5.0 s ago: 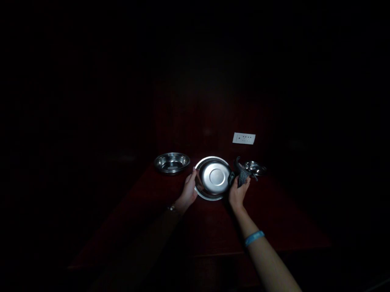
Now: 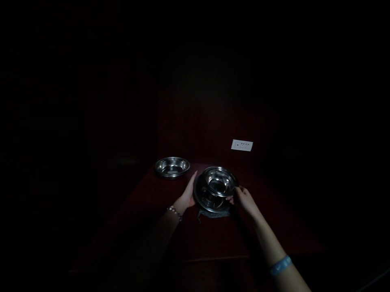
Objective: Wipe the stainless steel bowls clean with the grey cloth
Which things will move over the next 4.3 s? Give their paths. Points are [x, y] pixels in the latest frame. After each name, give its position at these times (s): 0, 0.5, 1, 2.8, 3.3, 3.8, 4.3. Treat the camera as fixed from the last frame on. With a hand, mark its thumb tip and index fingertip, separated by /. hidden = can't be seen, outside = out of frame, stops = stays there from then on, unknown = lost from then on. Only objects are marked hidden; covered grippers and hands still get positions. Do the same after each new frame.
stainless steel bowl: [213, 195] [214, 197] [214, 195] hidden [253, 176] [256, 178] [256, 178]
small stainless steel bowl: [219, 182] [217, 191] [214, 193] hidden [253, 174] [256, 176] [256, 176]
left hand: [200, 174]/[210, 178] [203, 180]/[208, 181] [203, 178]/[207, 182] [205, 178]/[213, 183] [206, 180]/[213, 184] [186, 172]/[189, 170] [187, 174]/[187, 170]
right hand: [232, 187]/[229, 191] [230, 191]/[228, 192] [232, 197]/[233, 190] unknown

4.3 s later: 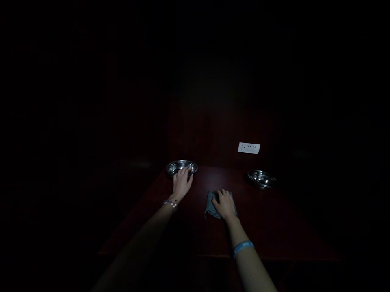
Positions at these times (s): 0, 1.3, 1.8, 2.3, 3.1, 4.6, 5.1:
stainless steel bowl with sticker: [182, 168] [209, 176] [217, 179] [208, 183] [204, 181] stops
grey cloth: [218, 205] [218, 205] [218, 205] [218, 205] [234, 199] [196, 198] [209, 193]
left hand: [193, 176]/[193, 172] [205, 192]/[207, 193] [209, 201]/[205, 179] [195, 181]/[201, 182] [191, 180]/[191, 175] stops
right hand: [214, 199]/[216, 192] [236, 183]/[224, 181] [228, 186]/[224, 184] [232, 185]/[221, 188] [227, 198]/[225, 191] [200, 201]/[194, 194] [211, 193]/[212, 191]

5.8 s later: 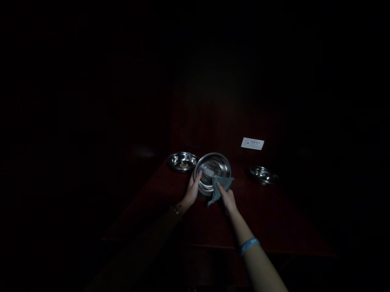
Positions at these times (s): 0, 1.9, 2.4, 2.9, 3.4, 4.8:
stainless steel bowl with sticker: [212, 174] [222, 174] [217, 175] stops
left hand: [201, 172]/[201, 167] [210, 183]/[212, 178] [204, 176]/[205, 172] [213, 186]/[210, 174] [209, 183]/[209, 173] [208, 183]/[208, 174]

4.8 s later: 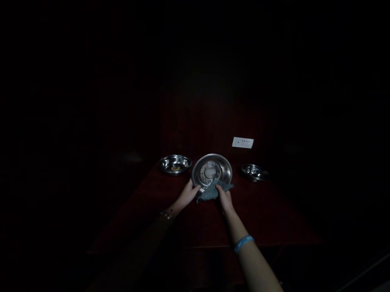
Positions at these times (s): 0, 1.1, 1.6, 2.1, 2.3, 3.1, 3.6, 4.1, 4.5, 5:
left hand: [201, 184]/[201, 175] [201, 186]/[201, 179] [203, 184]/[201, 179] [205, 188]/[205, 188] [204, 187]/[205, 188] [196, 176]/[197, 171] [206, 188]/[205, 180] [205, 187]/[204, 180] [204, 187]/[202, 180] [201, 181]/[202, 179]

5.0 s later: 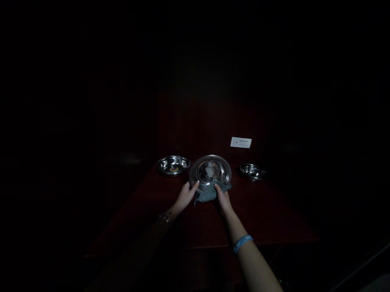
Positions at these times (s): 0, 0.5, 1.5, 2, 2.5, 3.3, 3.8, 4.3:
left hand: [200, 182]/[200, 180] [200, 184]/[200, 177] [194, 180]/[195, 189] [194, 180]/[195, 188] [195, 179]/[195, 188] [195, 180]/[194, 188] [196, 179]/[196, 181] [195, 178]/[196, 183]

